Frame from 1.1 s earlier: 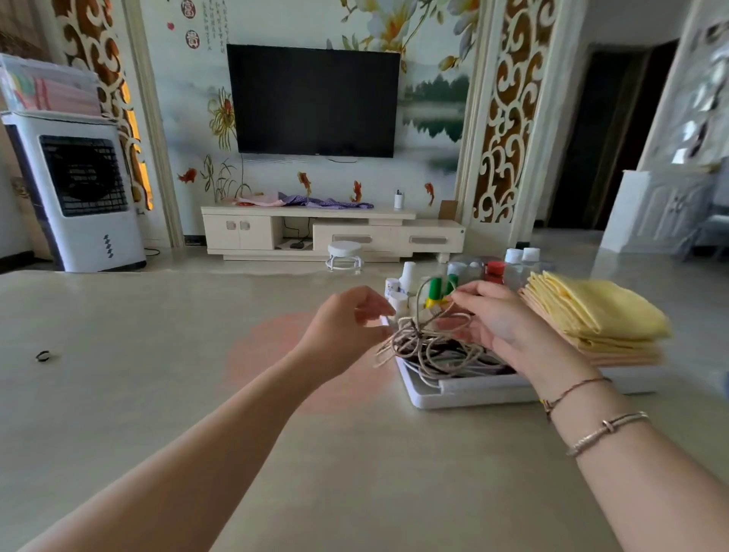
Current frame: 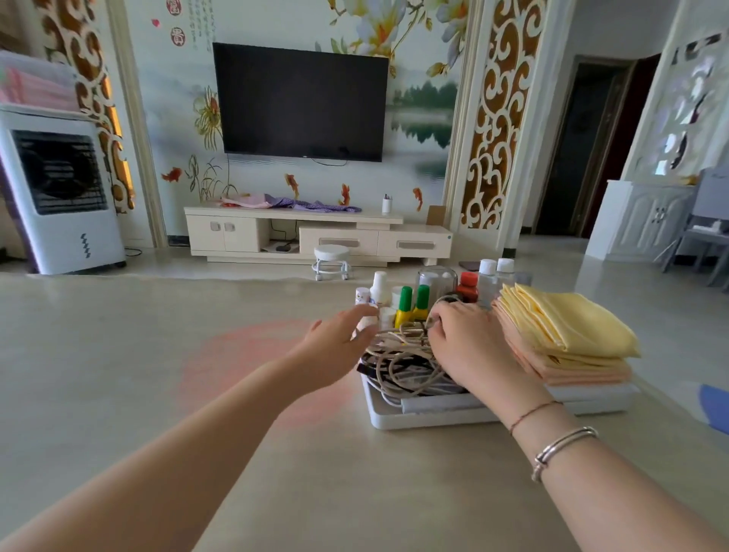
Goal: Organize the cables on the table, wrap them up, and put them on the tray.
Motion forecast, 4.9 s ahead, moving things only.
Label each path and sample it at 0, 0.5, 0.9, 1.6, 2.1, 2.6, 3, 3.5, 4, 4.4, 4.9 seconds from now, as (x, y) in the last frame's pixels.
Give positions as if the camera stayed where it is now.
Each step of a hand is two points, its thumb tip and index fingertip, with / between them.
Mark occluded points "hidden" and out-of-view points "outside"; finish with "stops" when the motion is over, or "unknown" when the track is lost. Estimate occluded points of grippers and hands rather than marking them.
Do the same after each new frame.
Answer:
coiled beige cable: (403, 360) (428, 348) stops
small black cable tie: outside outside outside (46, 358) hidden hidden hidden hidden hidden hidden hidden
white tray with cables, bottles and cloths: (484, 378) (484, 378) (484, 378) (484, 378) (484, 378) (484, 378) (484, 378) (464, 359) (463, 359) (470, 354) (474, 335)
left hand: (375, 322)/(382, 310) outside outside outside (367, 363)/(367, 354) (428, 375)/(386, 335) (460, 432)/(403, 336) (445, 421)/(356, 350) (438, 416)/(376, 355) (436, 389)/(383, 339) (451, 355)/(401, 316)
right hand: (435, 317)/(430, 319) (104, 368)/(84, 372) outside (47, 362)/(51, 366) (460, 369)/(461, 373) (536, 365)/(528, 372) (538, 385)/(549, 381) (567, 413)/(641, 376) (558, 406)/(605, 378) (551, 389)/(596, 368) (544, 352)/(576, 332)

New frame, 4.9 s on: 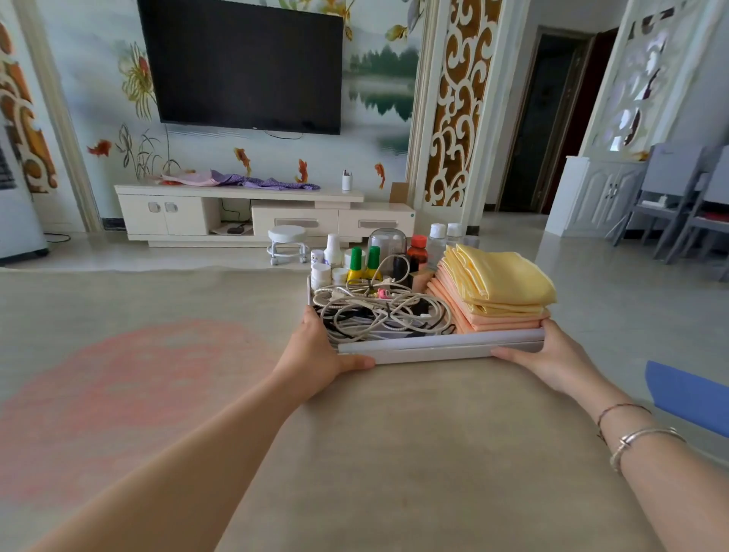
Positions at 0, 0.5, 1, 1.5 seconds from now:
white tray with cables, bottles and cloths: (424, 323) (418, 313) (411, 307) (410, 305)
left hand: (377, 360)/(324, 312) (384, 331)/(338, 298) stops
right hand: (488, 348)/(524, 322) (482, 322)/(514, 304) stops

